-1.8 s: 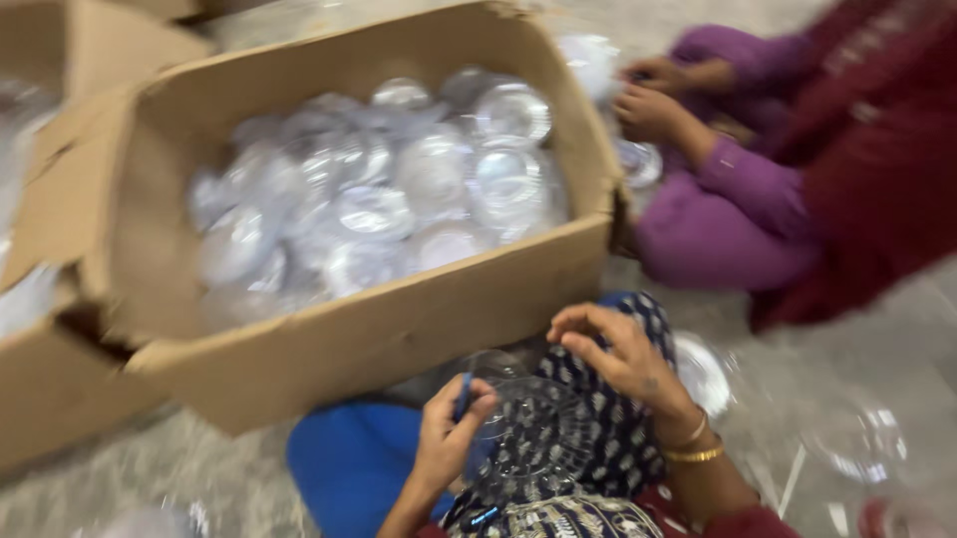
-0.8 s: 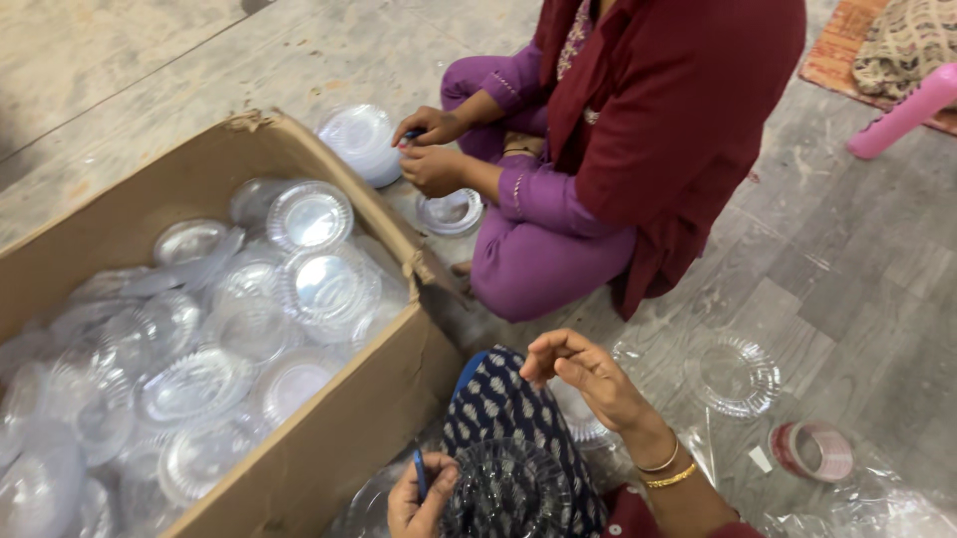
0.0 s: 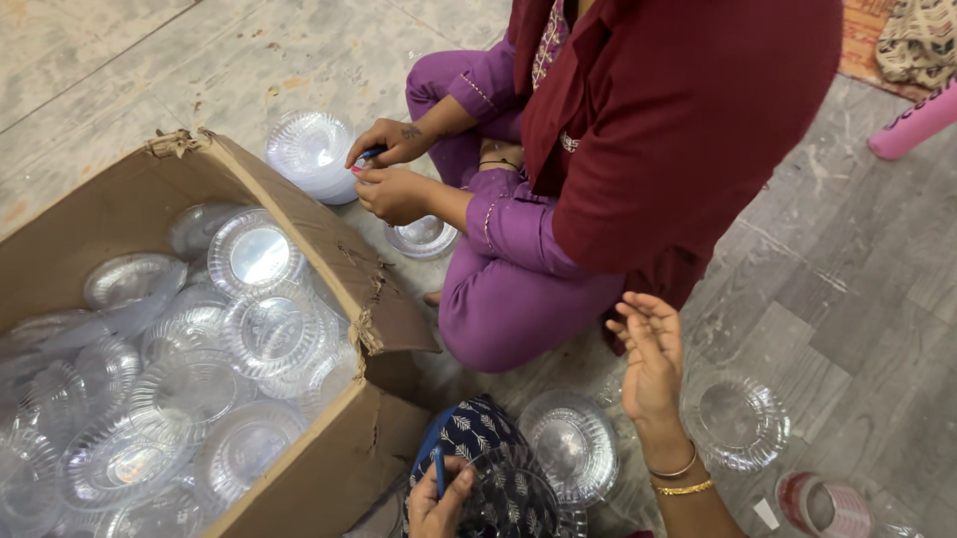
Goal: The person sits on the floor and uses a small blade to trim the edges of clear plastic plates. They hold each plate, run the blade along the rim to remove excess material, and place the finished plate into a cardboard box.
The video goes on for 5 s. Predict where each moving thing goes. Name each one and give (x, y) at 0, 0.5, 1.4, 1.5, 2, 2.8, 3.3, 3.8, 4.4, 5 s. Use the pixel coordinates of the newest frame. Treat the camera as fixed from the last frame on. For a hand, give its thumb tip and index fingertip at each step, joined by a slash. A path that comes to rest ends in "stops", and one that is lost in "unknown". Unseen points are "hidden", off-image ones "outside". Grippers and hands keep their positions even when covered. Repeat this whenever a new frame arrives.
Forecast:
small blue-handled blade: (438, 469) (383, 454) (357, 448) (359, 447) (380, 409) (394, 384) (360, 361) (263, 421) outside outside
clear plastic plate: (501, 505) (444, 489) (419, 474) (420, 473) (437, 436) (448, 407) (408, 388) (337, 469) outside outside
left hand: (469, 470)/(471, 469) (414, 459)/(415, 456) (388, 452)/(389, 449) (388, 452)/(388, 451) (405, 417)/(408, 415) (417, 395)/(418, 394) (382, 373)/(383, 373) (285, 428)/(294, 423) outside outside
right hand: (637, 319)/(640, 299) (502, 304)/(521, 277) (427, 320)/(475, 269) (426, 320)/(471, 270) (440, 293)/(480, 244) (533, 104)/(615, 66) (436, 46)/outside (290, 61)/outside outside outside

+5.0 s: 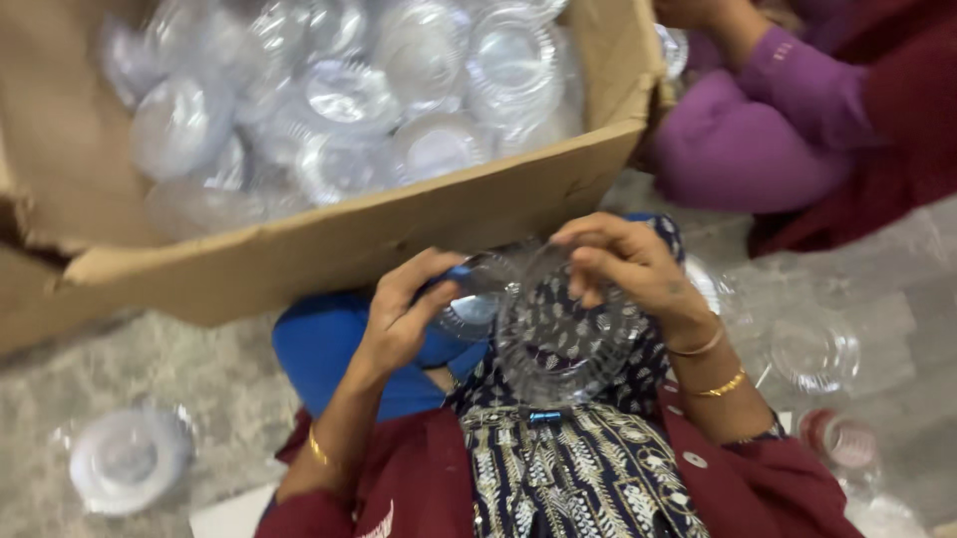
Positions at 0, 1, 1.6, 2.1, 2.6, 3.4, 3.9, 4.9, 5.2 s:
small blue-handled blade: (453, 273) (489, 296) (483, 335) (493, 341) (508, 324) (527, 327) (514, 323) (520, 311) (514, 320)
clear plastic plate: (565, 326) (551, 376) (538, 401) (544, 401) (556, 397) (564, 389) (577, 372) (575, 379) (573, 381)
left hand: (453, 289)/(464, 267) (486, 309)/(503, 291) (492, 405)/(483, 342) (478, 437)/(484, 345) (496, 426)/(510, 325) (521, 415)/(545, 329) (529, 378)/(511, 340) (511, 401)/(499, 320) (512, 403)/(490, 324)
right hand: (581, 255)/(561, 241) (551, 307)/(548, 326) (531, 324)/(535, 346) (528, 323)/(535, 346) (540, 325)/(547, 345) (552, 322)/(561, 344) (559, 295)/(566, 318) (559, 293)/(567, 316) (555, 296)/(559, 321)

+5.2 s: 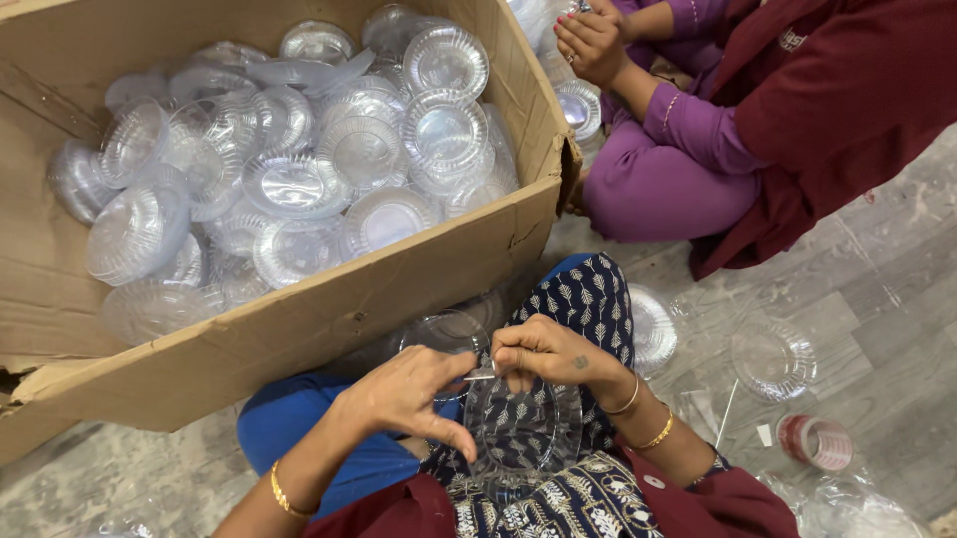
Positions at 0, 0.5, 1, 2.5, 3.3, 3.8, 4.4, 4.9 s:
small blue-handled blade: (464, 380) (467, 375) (369, 349) (413, 332) (436, 378) (432, 411) (439, 418) (442, 410)
clear plastic plate: (523, 429) (528, 414) (471, 343) (504, 395) (509, 434) (515, 441) (515, 460) (520, 451)
left hand: (468, 459)/(444, 387) (481, 449)/(466, 376) (405, 344)/(394, 299) (427, 343)/(424, 335) (440, 444)/(428, 386) (448, 448)/(431, 418) (449, 483)/(430, 426) (453, 493)/(435, 419)
right hand: (496, 353)/(506, 375) (501, 347)/(510, 367) (656, 332)/(575, 326) (492, 325)/(487, 338) (488, 360)/(493, 375) (498, 367)/(498, 378) (499, 381)/(502, 394) (504, 376)/(507, 387)

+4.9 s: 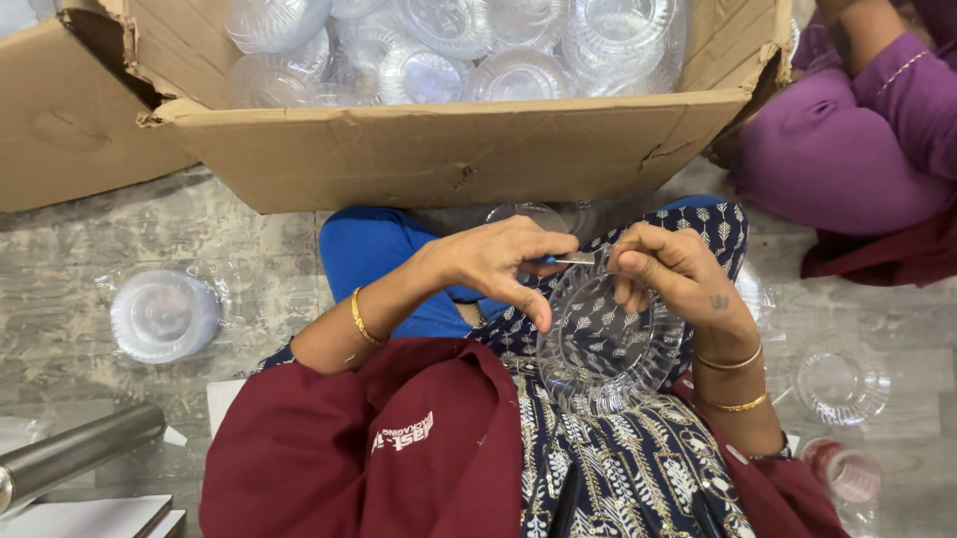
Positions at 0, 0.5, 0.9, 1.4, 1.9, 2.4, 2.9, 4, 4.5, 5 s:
small blue-handled blade: (556, 260) (544, 260) (567, 251) (572, 214) (565, 229) (585, 218) (576, 218) (599, 178) (590, 198) (610, 205)
clear plastic plate: (609, 330) (612, 322) (624, 308) (630, 276) (629, 274) (642, 271) (644, 260) (627, 264) stops
left hand: (543, 334)/(541, 268) (543, 334)/(534, 270) (563, 320)/(555, 265) (570, 286)/(564, 234) (575, 285)/(549, 250) (589, 274)/(571, 243) (587, 259)/(577, 239) (616, 198)/(614, 167) (603, 183)/(606, 181) (611, 206)/(621, 200)
right hand: (624, 256)/(618, 268) (631, 253)/(625, 267) (638, 241)/(629, 254) (644, 208)/(634, 220) (643, 205)/(633, 218) (656, 203)/(645, 214) (666, 194)/(654, 204) (641, 201)/(629, 212) (634, 203)/(619, 209) (633, 208)/(623, 230)

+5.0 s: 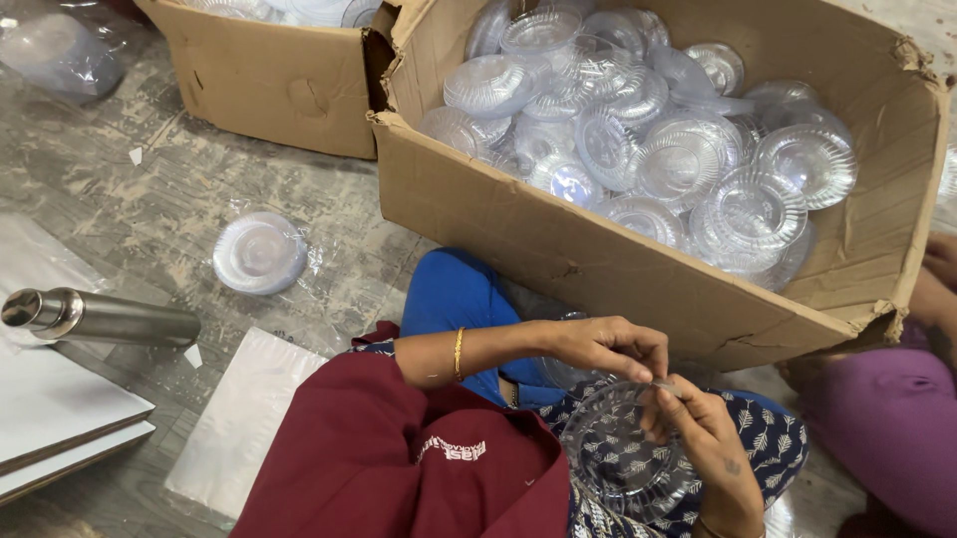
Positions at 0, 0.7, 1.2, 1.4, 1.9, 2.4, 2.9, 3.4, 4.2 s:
small blue-handled blade: (646, 380) (651, 382) (648, 378) (647, 376) (640, 381) (639, 387) (643, 364) (652, 376) (632, 360)
clear plastic plate: (630, 444) (629, 443) (629, 439) (628, 439) (621, 442) (622, 449) (626, 452) (630, 450) (651, 466)
left hand: (646, 381)/(657, 381) (641, 385)/(638, 384) (641, 381)/(629, 379) (641, 377)/(633, 379) (629, 386)/(631, 385) (626, 393)/(627, 387) (634, 363)/(635, 366) (644, 388)/(648, 377) (625, 365)/(622, 364)
right hand: (664, 393)/(645, 408) (658, 388)/(643, 401) (657, 384)/(641, 397) (656, 383)/(641, 398) (653, 390)/(638, 404) (649, 393)/(635, 404) (660, 395)/(644, 404) (662, 393)/(645, 406) (687, 409)/(670, 425)

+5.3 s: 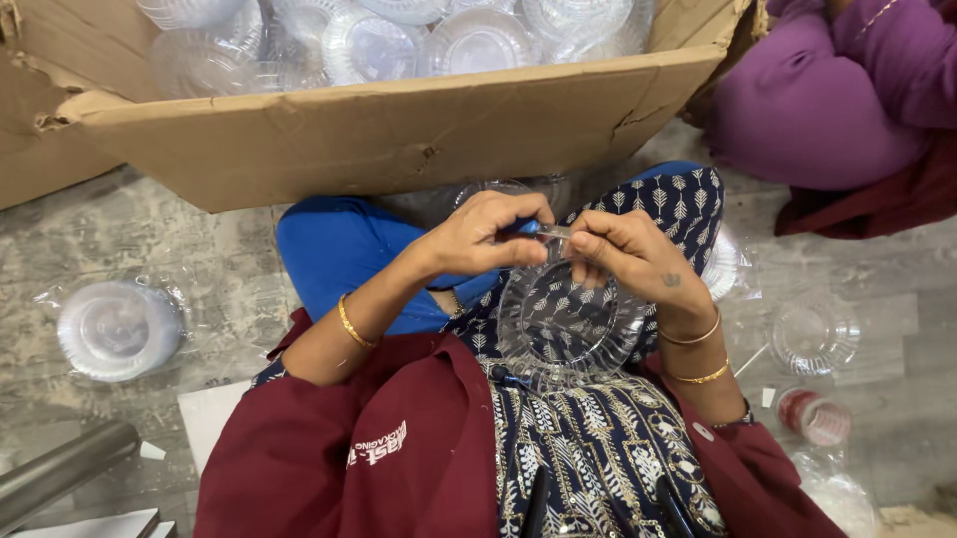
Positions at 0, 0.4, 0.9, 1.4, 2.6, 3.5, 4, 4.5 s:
small blue-handled blade: (534, 227) (533, 235) (510, 274) (532, 253) (529, 249) (536, 257) (534, 249) (540, 281)
clear plastic plate: (574, 309) (573, 313) (583, 310) (580, 322) (590, 317) (594, 311) (604, 294) (609, 296)
left hand: (545, 260)/(540, 234) (531, 296)/(539, 240) (519, 332)/(505, 277) (523, 331)/(525, 259) (532, 330)/(524, 258) (538, 333)/(533, 261) (547, 315)/(532, 258) (555, 319)/(530, 284)
right hand: (576, 236)/(573, 256) (581, 236)/(577, 257) (589, 239)/(583, 261) (586, 247)/(583, 269) (599, 244)/(595, 265) (604, 234)/(598, 258) (614, 225)/(607, 245) (617, 226)/(610, 245)

